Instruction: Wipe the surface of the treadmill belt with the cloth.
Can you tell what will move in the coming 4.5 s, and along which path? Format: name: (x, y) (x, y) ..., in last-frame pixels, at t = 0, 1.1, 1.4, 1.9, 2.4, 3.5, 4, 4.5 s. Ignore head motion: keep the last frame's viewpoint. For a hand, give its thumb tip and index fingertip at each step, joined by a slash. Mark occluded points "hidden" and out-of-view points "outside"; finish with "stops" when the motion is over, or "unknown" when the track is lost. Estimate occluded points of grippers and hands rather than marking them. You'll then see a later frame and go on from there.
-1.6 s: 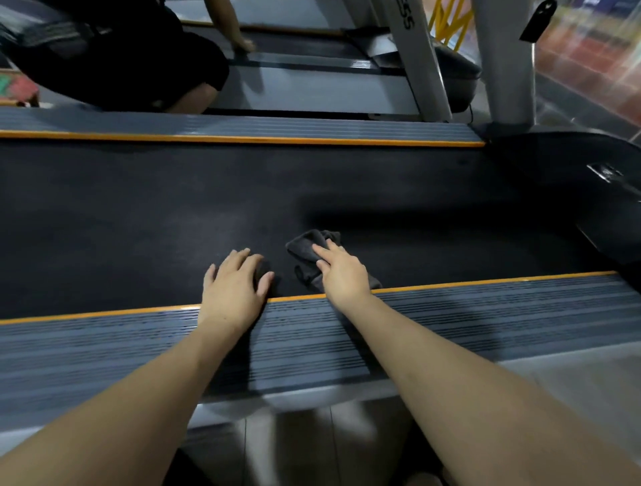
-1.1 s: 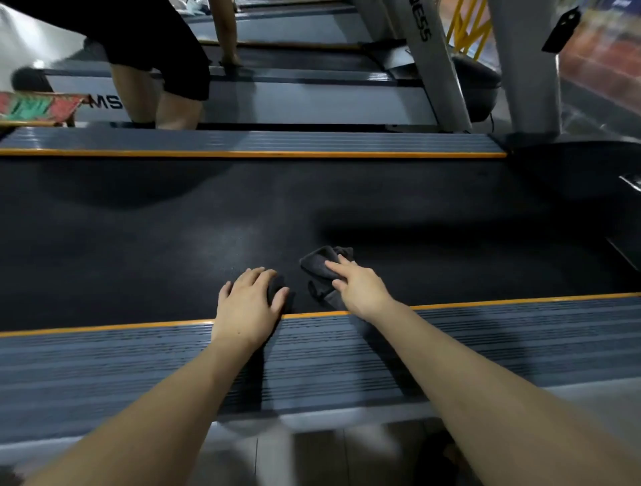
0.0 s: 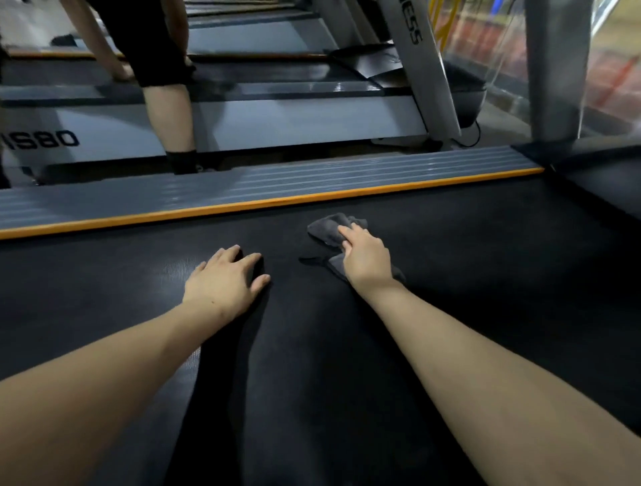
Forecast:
dark gray cloth: (339, 238) (307, 223) (229, 236) (208, 235) (208, 234) (200, 249) (275, 233) (328, 233)
left hand: (269, 274)/(259, 256) (209, 280)/(195, 246) (203, 285)/(187, 247) (194, 305)/(176, 252) stops
right hand: (349, 242)/(341, 227) (306, 227)/(303, 221) (239, 243)/(229, 228) (209, 248)/(198, 233) (213, 248)/(204, 237) (205, 260)/(198, 245) (267, 249)/(263, 234) (326, 249)/(327, 229)

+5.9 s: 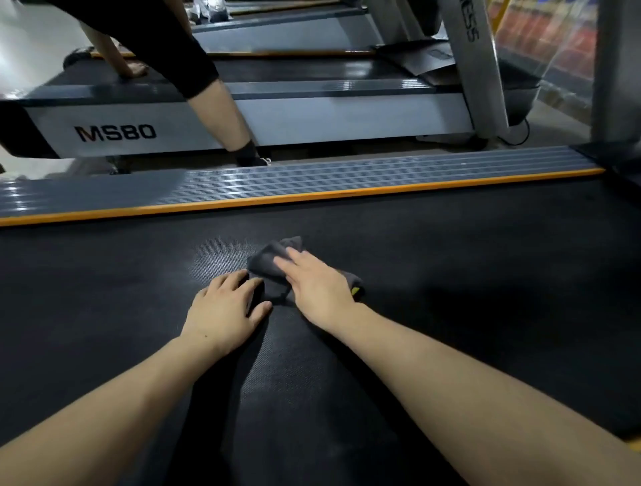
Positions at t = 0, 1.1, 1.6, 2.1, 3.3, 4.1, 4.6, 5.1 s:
dark gray cloth: (281, 265) (437, 256) (426, 265) (304, 296) (296, 298) (308, 320) (328, 336) (470, 327)
left hand: (271, 301)/(260, 283) (267, 309)/(258, 281) (276, 327)/(257, 293) (258, 344)/(250, 309) (259, 361)/(246, 324) (252, 372)/(246, 342) (261, 396)/(257, 362) (275, 407)/(267, 359)
right hand: (292, 280)/(280, 259) (418, 276)/(432, 251) (430, 294)/(427, 260) (326, 322)/(308, 293) (291, 331)/(292, 292) (326, 355)/(316, 318) (323, 386)/(322, 337) (458, 357)/(470, 322)

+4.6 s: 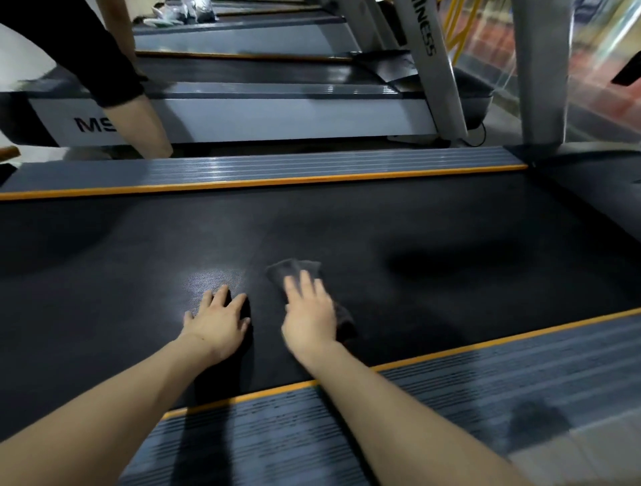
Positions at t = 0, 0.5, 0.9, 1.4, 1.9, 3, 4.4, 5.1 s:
dark gray cloth: (298, 278) (402, 272) (268, 292) (288, 307) (376, 294) (274, 332) (245, 210) (253, 198)
left hand: (248, 317)/(245, 297) (258, 323)/(253, 295) (236, 327)/(228, 306) (240, 336)/(245, 311) (261, 355)/(256, 317) (210, 390)/(206, 364) (174, 248)/(178, 232) (148, 244)/(145, 222)
right hand: (294, 311)/(294, 279) (393, 294)/(403, 270) (285, 316)/(275, 289) (291, 335)/(286, 304) (378, 315)/(370, 291) (290, 356)/(274, 328) (251, 219)/(248, 208) (256, 207)/(254, 195)

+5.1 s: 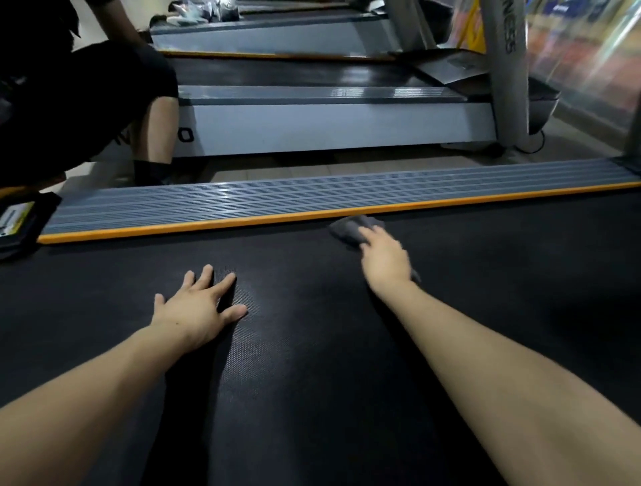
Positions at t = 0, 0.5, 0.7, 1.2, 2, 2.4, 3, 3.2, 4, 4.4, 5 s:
dark gray cloth: (359, 233) (282, 234) (346, 227) (261, 239) (318, 231) (350, 228) (312, 236) (347, 236) (223, 273) (367, 251) (356, 265)
left hand: (246, 303)/(233, 270) (246, 302)/(235, 269) (246, 302)/(234, 270) (246, 302)/(235, 270) (244, 301)/(234, 270) (244, 300)/(232, 269) (237, 340)/(215, 287) (237, 340)/(216, 287) (236, 338)/(214, 287) (235, 338)/(215, 288) (232, 390)/(201, 321)
right hand: (364, 245)/(359, 229) (282, 250)/(275, 242) (353, 241)/(346, 227) (273, 251)/(262, 240) (320, 245)/(316, 234) (354, 240)/(348, 230) (321, 249)/(314, 237) (345, 247)/(343, 237) (231, 289)/(221, 277) (365, 266)/(364, 252) (351, 283)/(348, 265)

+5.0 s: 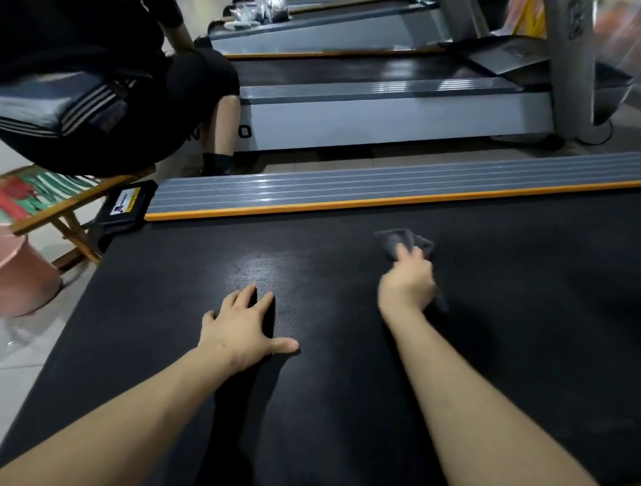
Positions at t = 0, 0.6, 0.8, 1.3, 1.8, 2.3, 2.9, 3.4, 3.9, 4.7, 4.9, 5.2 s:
dark gray cloth: (405, 248) (414, 254) (277, 277) (361, 265) (426, 272) (437, 286) (432, 296) (298, 283) (304, 370) (298, 388) (364, 334) (405, 320)
left hand: (300, 341)/(272, 287) (300, 346)/(270, 289) (299, 345)/(269, 289) (299, 345)/(269, 290) (299, 343)/(269, 290) (268, 368)/(256, 328) (296, 413)/(265, 337) (294, 411)/(265, 337) (294, 407)/(261, 342) (274, 470)/(249, 391) (290, 468)/(267, 375) (302, 465)/(268, 370)
right hand: (400, 264)/(397, 248) (407, 272)/(406, 254) (284, 298)/(272, 279) (364, 287)/(355, 268) (426, 293)/(422, 272) (442, 310)/(439, 285) (441, 317)/(436, 292) (317, 294)/(303, 278) (327, 398)/(307, 377) (309, 412)/(293, 371) (381, 362)/(374, 329) (395, 352)/(403, 319)

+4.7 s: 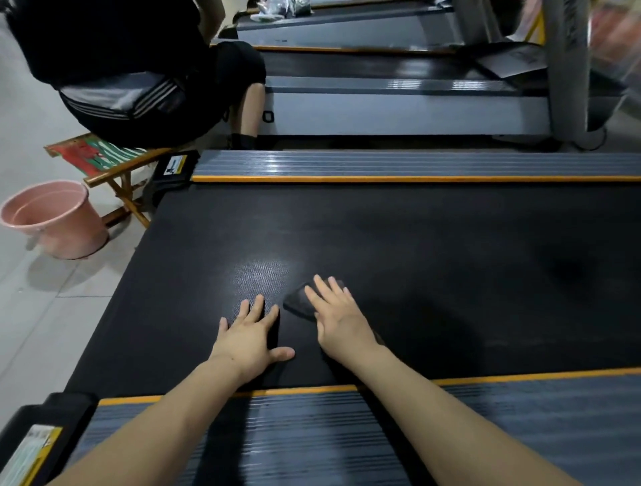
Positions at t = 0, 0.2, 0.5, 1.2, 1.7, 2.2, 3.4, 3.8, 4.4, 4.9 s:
dark gray cloth: (312, 301) (363, 271) (395, 263) (317, 275) (415, 273) (434, 287) (413, 296) (288, 324) (376, 304) (373, 305)
left hand: (294, 348)/(276, 301) (306, 345)/(290, 290) (313, 347)/(290, 289) (301, 350)/(270, 286) (303, 349)/(271, 287) (298, 341)/(274, 298) (263, 342)/(258, 330) (257, 342)/(248, 324) (257, 341)/(252, 326) (257, 343)/(255, 330)
right hand: (320, 317)/(309, 289) (374, 291)/(371, 268) (385, 286)/(394, 264) (324, 297)/(324, 270) (406, 291)/(412, 270) (436, 300)/(442, 280) (418, 315)/(417, 292) (300, 341)/(292, 309) (376, 321)/(379, 298) (373, 323)/(376, 297)

